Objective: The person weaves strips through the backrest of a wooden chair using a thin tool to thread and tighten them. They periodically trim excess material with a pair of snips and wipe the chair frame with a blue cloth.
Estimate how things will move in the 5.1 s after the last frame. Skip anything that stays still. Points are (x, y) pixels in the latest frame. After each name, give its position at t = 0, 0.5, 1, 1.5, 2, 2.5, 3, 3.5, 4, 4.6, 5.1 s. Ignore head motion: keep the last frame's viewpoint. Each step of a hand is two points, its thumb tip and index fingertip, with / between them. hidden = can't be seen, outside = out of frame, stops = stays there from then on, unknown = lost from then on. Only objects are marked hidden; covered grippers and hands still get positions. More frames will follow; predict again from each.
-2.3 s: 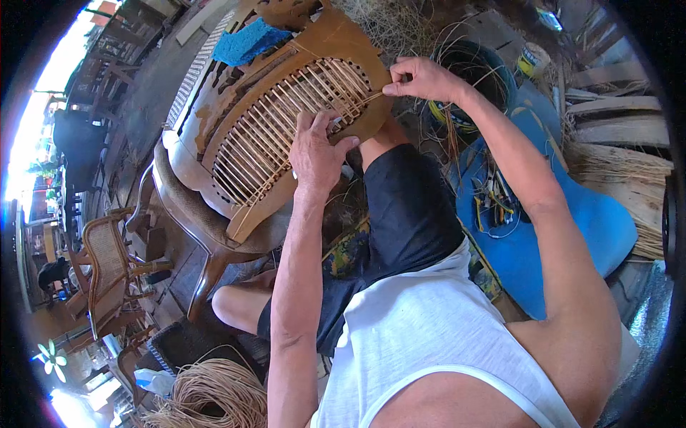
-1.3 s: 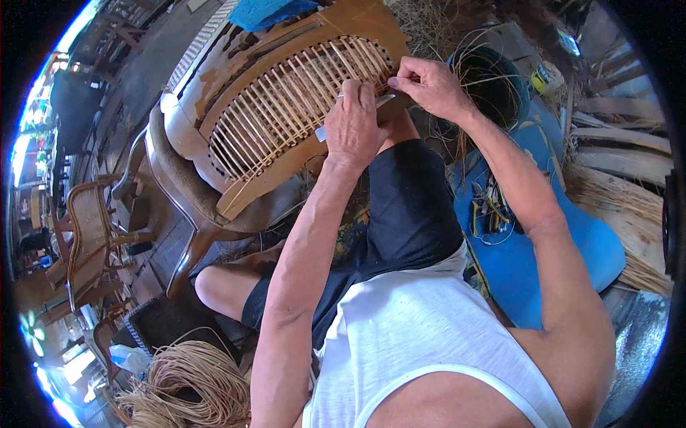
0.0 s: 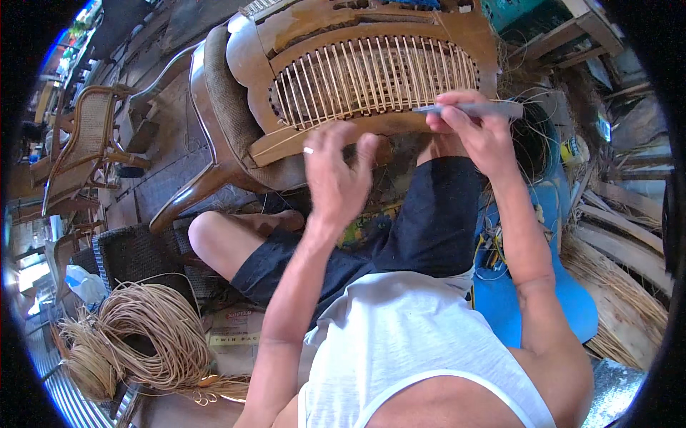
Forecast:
thin flat metal blade tool: (472, 109) (437, 78) (431, 98) (427, 98) (429, 100) (429, 103) (429, 122) (420, 122) (472, 101) (434, 102) (439, 126)
thin rattan weaving strip: (370, 112) (370, 111) (370, 111) (367, 113) (367, 113) (367, 113) (366, 113) (364, 113) (379, 114) (394, 105) (399, 107)
left hand: (368, 134)/(362, 127) (357, 114)/(337, 123) (356, 116)/(334, 134) (355, 122)/(334, 139) (353, 122)/(332, 141) (349, 123)/(332, 141) (348, 122)/(331, 139) (347, 122)/(330, 138) (305, 122)/(291, 106) (383, 110)/(379, 67) (384, 115)/(391, 88)
right hand: (440, 117)/(436, 111) (397, 87)/(396, 87) (397, 95)/(394, 97) (396, 104)/(390, 97) (399, 103)/(394, 99) (398, 107)/(391, 103) (396, 116)/(389, 107) (389, 119)/(383, 106) (446, 97)/(439, 85) (414, 104)/(406, 95) (416, 116)/(412, 109)

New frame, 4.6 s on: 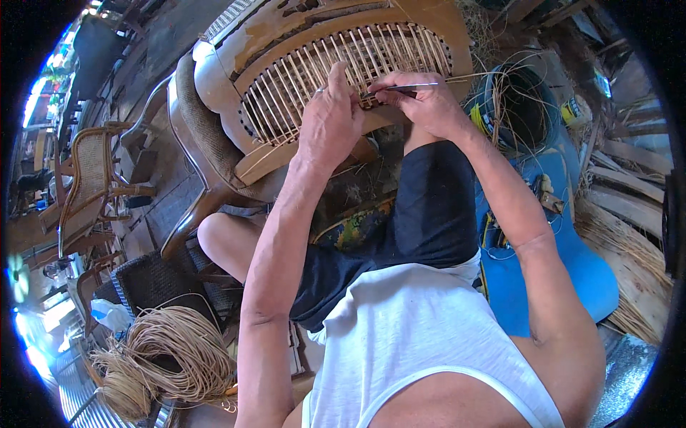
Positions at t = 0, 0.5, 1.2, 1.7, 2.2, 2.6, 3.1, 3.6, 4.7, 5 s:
thin flat metal blade tool: (404, 88) (414, 112) (422, 85) (441, 83) (437, 87) (447, 78) (446, 84) (485, 67) (490, 73) (464, 73)
thin rattan weaving strip: (362, 101) (367, 101) (376, 95) (384, 97) (392, 93) (397, 90) (407, 89) (426, 86) (446, 82) (446, 82)
left hand: (354, 106)/(339, 64) (355, 112)/(355, 83) (368, 102)/(359, 68) (369, 104)/(362, 66) (388, 99)/(376, 62) (389, 102)/(382, 70) (401, 94)/(398, 58) (404, 98)/(402, 68) (437, 98)/(436, 77) (436, 93)/(433, 77)
right hand: (382, 95)/(373, 86) (388, 107)/(382, 100) (403, 95)/(391, 85) (410, 91)/(405, 83) (418, 91)/(410, 84) (421, 83)/(414, 78) (430, 88)/(423, 80) (459, 69)/(452, 65) (488, 73)/(478, 68) (475, 80)/(476, 74)

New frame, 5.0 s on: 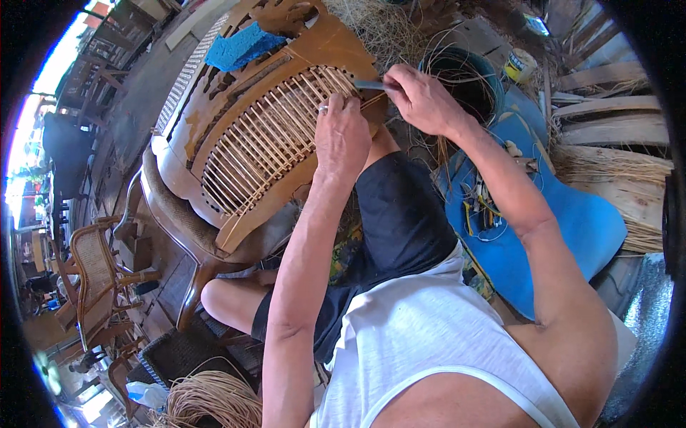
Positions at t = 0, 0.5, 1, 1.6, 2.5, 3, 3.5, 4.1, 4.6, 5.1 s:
thin flat metal blade tool: (381, 86) (380, 97) (390, 96) (495, 93) (311, 138) (328, 183) (324, 135) (323, 132) (337, 162) (321, 169)
thin rattan weaving strip: (370, 101) (369, 105) (305, 159) (292, 161) (287, 168) (289, 174) (287, 165) (288, 165) (288, 171) (284, 172)
left hand: (361, 116)/(354, 102) (363, 117)/(356, 106) (381, 114)/(368, 104) (349, 211)/(332, 197) (280, 179)/(275, 199) (284, 186)/(278, 208) (283, 188)/(284, 193) (263, 183)/(274, 196) (264, 184)/(276, 196) (273, 186)/(277, 197)
right hand: (392, 88)/(393, 82) (384, 104)/(379, 94) (403, 99)/(397, 94) (485, 93)/(472, 93) (291, 156)/(294, 151) (316, 182)/(304, 178) (302, 147)/(301, 144) (304, 149)/(301, 146) (310, 167)/(304, 160) (302, 174)/(290, 166)

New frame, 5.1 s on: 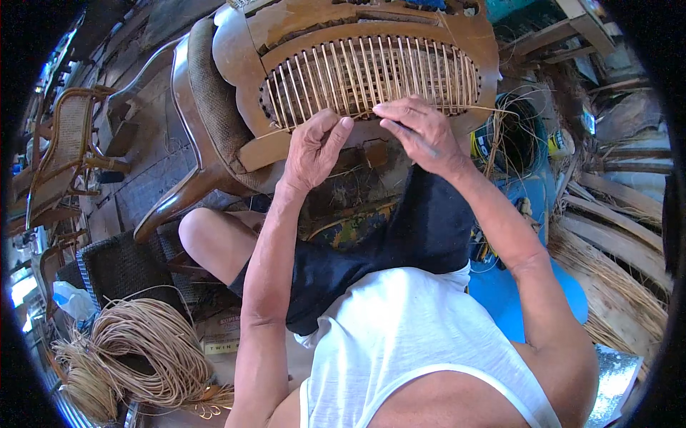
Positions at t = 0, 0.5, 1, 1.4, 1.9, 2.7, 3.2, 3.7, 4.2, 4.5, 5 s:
thin flat metal blade tool: (411, 134) (376, 166) (344, 197) (320, 221) (309, 118) hidden hidden (304, 106) (318, 92) (328, 83) hidden
thin rattan weaving strip: (362, 114) (389, 111) (359, 114) (351, 117) (387, 79) (382, 68) (376, 74) (381, 71) stops
left hand: (350, 121)/(340, 135) (298, 152)/(296, 157) (361, 255)/(350, 202) (328, 224)/(330, 223) (311, 120)/(310, 120) (347, 68)/(327, 71) (344, 83)/(331, 89) (345, 83)/(301, 96) (332, 76)/(306, 82) (337, 85)/(328, 76) (325, 72)/(342, 76)
right hand: (386, 127)/(381, 112) (397, 166)/(397, 156) (357, 252)/(357, 251) (356, 127)/(350, 108) (396, 72)/(393, 75) (408, 75)/(406, 76) (402, 81)/(402, 83) (402, 77)/(399, 79) stops

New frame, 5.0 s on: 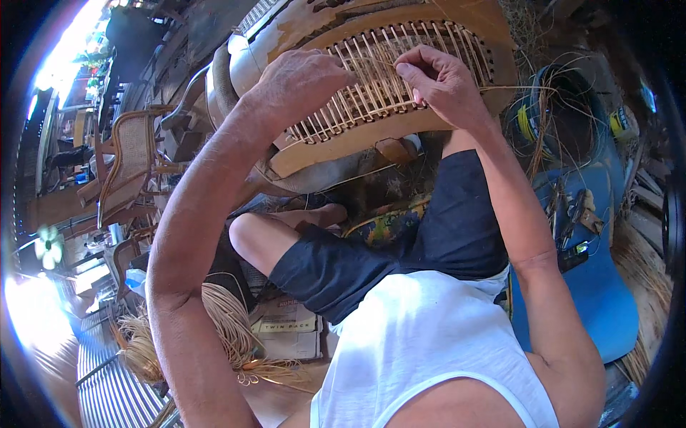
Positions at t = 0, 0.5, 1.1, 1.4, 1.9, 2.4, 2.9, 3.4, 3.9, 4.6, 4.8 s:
thin flat metal blade tool: hidden hidden (282, 57) (280, 57) (279, 55) (278, 72) (284, 68) (290, 56) (269, 78) (275, 66) (273, 64)
left hand: (326, 82)/(346, 81) (325, 83)/(345, 82) (323, 82)/(348, 82) (325, 82)/(350, 81) (321, 83)/(351, 80) (330, 93)/(351, 89) (331, 95)/(355, 91) (326, 95)/(355, 94) (340, 93)/(348, 86) (335, 94)/(347, 92) (332, 91)/(347, 91)

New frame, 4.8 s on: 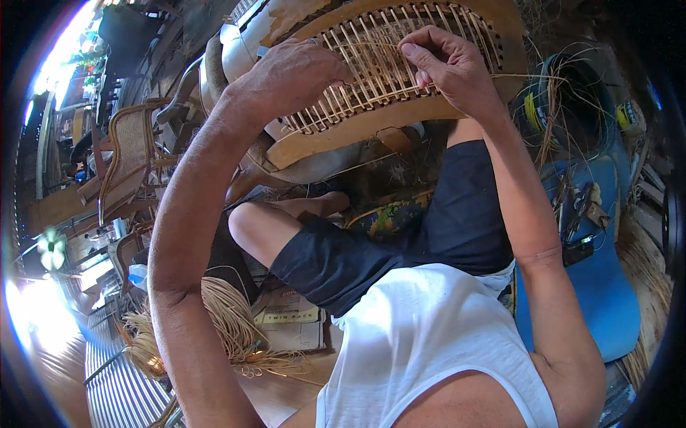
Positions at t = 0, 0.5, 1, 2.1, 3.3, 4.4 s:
left hand: (329, 78)/(346, 78) (325, 78)/(343, 76) (333, 76)/(342, 74) (328, 76)/(342, 77) (333, 77)/(343, 75) (351, 96)/(343, 95)

